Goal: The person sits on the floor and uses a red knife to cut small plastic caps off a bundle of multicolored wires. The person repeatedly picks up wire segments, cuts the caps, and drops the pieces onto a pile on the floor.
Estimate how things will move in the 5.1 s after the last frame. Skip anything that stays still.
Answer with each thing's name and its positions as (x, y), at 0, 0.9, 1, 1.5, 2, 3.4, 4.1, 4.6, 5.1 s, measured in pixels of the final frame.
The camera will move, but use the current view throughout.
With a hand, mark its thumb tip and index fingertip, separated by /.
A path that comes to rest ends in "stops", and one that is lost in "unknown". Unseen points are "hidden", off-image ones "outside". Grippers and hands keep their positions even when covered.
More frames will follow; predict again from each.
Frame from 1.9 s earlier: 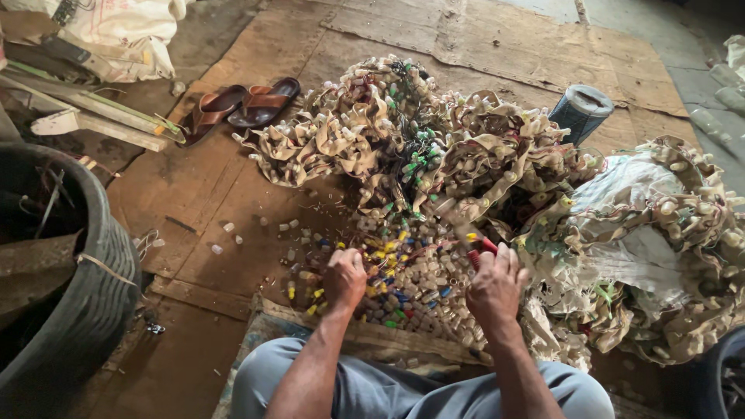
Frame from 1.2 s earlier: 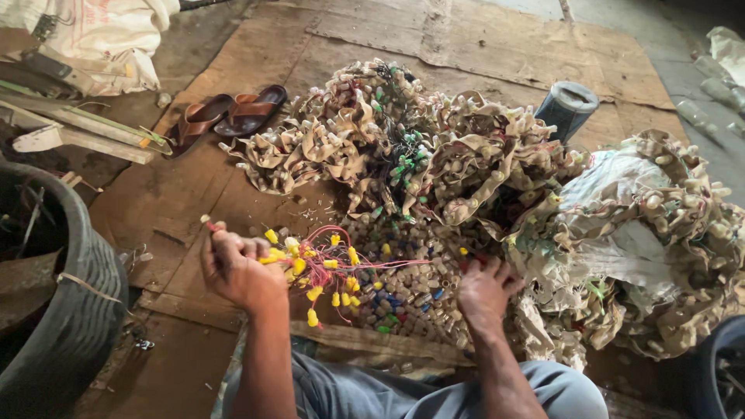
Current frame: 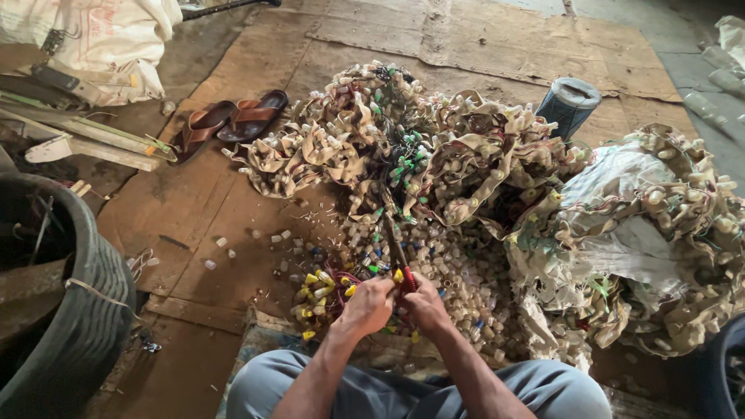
red-handled cutters: (400, 258) (387, 302) (386, 300) (384, 299) (399, 294) (403, 298) (415, 285) (414, 298) (415, 320)
red wire bundle with yellow caps: (332, 298) (350, 299) (350, 298) (351, 300) (351, 295) (324, 251) (337, 272) (334, 274) (341, 272)
left hand: (393, 293)/(391, 292) (342, 256)/(347, 250) (340, 257)/(347, 250) (342, 265)/(350, 255) (345, 251)/(347, 246) (319, 222)/(319, 196) (360, 288)/(360, 285) (382, 295)/(381, 291) (380, 293)/(385, 284)
right hand: (403, 299)/(397, 280) (404, 331)/(387, 316) (402, 332)/(384, 316) (393, 326)/(383, 309) (393, 293)/(389, 310) (400, 309)/(401, 319) (412, 303)/(409, 299) (409, 315)/(403, 313) (397, 287)/(394, 285)

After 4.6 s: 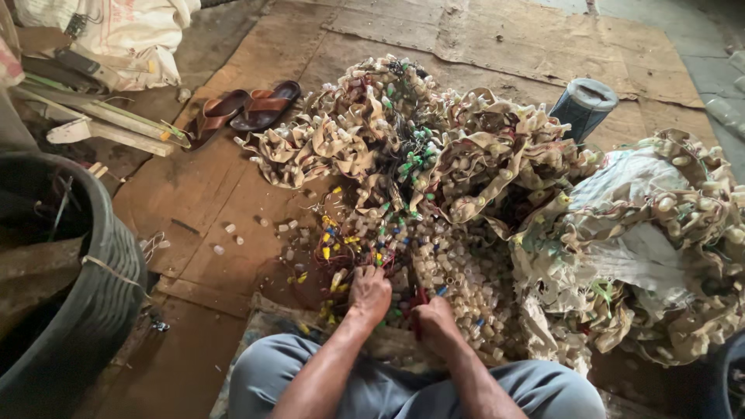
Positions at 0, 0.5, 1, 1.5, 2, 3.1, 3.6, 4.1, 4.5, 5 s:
red-handled cutters: (418, 291) (418, 313) (418, 313) (418, 313) (418, 313) (422, 309) (411, 283) (394, 288) (391, 287) (394, 280)
left hand: (386, 286)/(386, 282) (384, 284)/(389, 275) (383, 278)/(392, 268) (384, 274)/(390, 267) (384, 278)/(386, 271) (390, 268)/(389, 261) (377, 256)/(379, 255) (364, 247)/(363, 242) (371, 251)/(368, 245) (372, 249)/(370, 244)
right hand: (412, 307)/(406, 304) (401, 278)/(398, 277) (405, 272)/(401, 273) (411, 269)/(411, 261) (402, 270)/(398, 266) (419, 303)/(434, 296) (409, 302)/(414, 311) (392, 306)/(405, 313) (388, 303)/(396, 313) (386, 297)/(398, 308)

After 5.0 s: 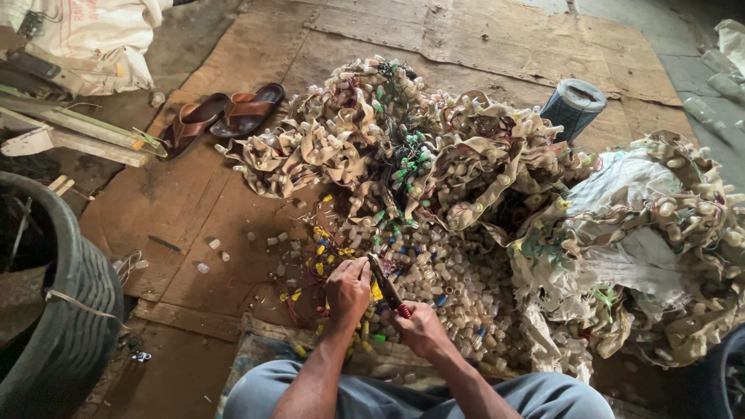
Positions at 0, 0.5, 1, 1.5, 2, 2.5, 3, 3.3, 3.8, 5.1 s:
red-handled cutters: (391, 296) (423, 282) (420, 293) (414, 317) (417, 325) (417, 325) (417, 325) (417, 325) (417, 325) (397, 302)
left hand: (367, 262)/(364, 257) (371, 261)/(366, 253) (379, 275)/(382, 271) (373, 277)/(371, 271) (385, 291)/(396, 271) (386, 285)/(389, 282) (385, 286)/(389, 281) (384, 287)/(387, 280) (379, 284)/(381, 270) (362, 264)/(363, 257)
right hand: (382, 312)/(395, 323) (413, 286)/(418, 303) (415, 303)/(414, 308) (412, 295)/(423, 283) (403, 279)/(397, 285) (404, 284)/(402, 279) (413, 285)/(410, 274) (416, 281)/(417, 269) (408, 282)/(404, 279) (395, 320)/(397, 322)

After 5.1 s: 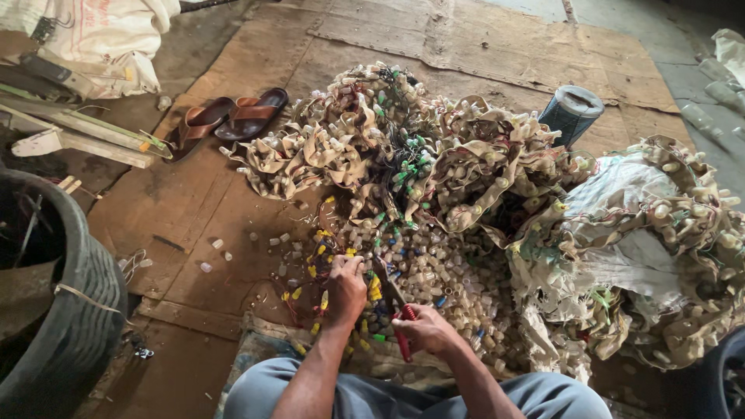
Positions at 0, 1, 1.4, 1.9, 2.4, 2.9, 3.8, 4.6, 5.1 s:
red-handled cutters: (396, 303) (392, 305) (389, 299) (413, 292) (408, 305) (402, 326) stops
red wire bundle with yellow caps: (331, 282) (330, 282) (329, 284) (345, 295) (342, 287) (336, 275) stops
left hand: (361, 265)/(362, 258) (358, 276)/(364, 269) (363, 270)/(365, 265) (340, 253)/(335, 243) (340, 275)/(331, 278) (379, 296)/(385, 270) (375, 292)/(375, 293) (379, 293)/(376, 289) (382, 289)/(381, 286)
right hand: (394, 321)/(395, 322) (392, 327)/(396, 327) (379, 315)/(389, 327) (404, 296)/(407, 309) (403, 313)/(406, 316) (391, 290)/(387, 290) (399, 291)/(397, 282) (400, 285)/(395, 284) (406, 292)/(405, 279)

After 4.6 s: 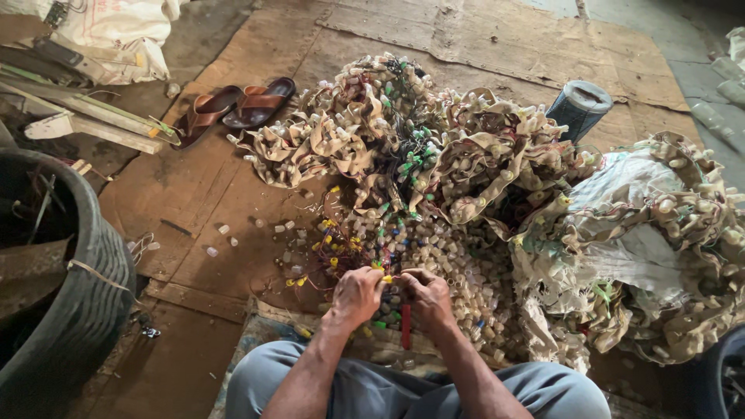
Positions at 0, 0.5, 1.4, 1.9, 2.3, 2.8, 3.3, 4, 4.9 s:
red-handled cutters: (405, 312) (405, 312) (385, 299) (387, 297) (386, 290) (415, 286) (414, 317) stops
red wire bundle with yellow caps: (340, 263) (337, 262) (338, 270) (338, 270) (339, 267) (352, 283) (340, 266) stops
left hand: (383, 281)/(380, 278) (386, 278)/(385, 275) (356, 252)/(356, 250) (363, 258)/(363, 256) (364, 255)/(363, 253) (345, 244)/(347, 257) (378, 286)/(375, 279) (386, 286)/(388, 282) (381, 291)/(385, 287)
right hand: (404, 275)/(399, 274) (409, 282)/(409, 270) (392, 330)/(389, 317) (392, 327)/(389, 314) (378, 302)/(385, 315) (408, 290)/(410, 296) (406, 285)/(415, 278) (404, 278)/(403, 276) (402, 284)/(401, 279)

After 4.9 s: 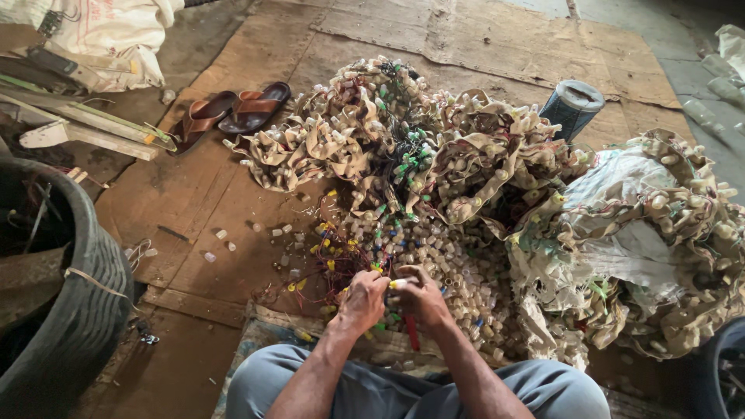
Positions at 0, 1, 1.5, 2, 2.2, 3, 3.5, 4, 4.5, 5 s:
red-handled cutters: (411, 322) (411, 322) (411, 322) (405, 297) (408, 292) (392, 303) (392, 294) (420, 289) (410, 308) (413, 330)
left hand: (379, 292)/(383, 288) (378, 288)/(380, 283) (388, 282)/(388, 279) (379, 270)/(378, 273) (377, 267)/(375, 268) (369, 263)/(368, 266) (365, 266)/(367, 270) (371, 264)/(369, 256) (360, 310)/(362, 301) (376, 287)/(373, 287)
right hand: (400, 285)/(399, 280) (401, 281)/(397, 281) (405, 279)/(403, 276) (402, 318)/(408, 316) (404, 309)/(407, 309) (394, 331)/(399, 320) (398, 317)/(400, 318) (410, 293)/(419, 308) (409, 311)/(417, 308) (400, 289)/(394, 286)

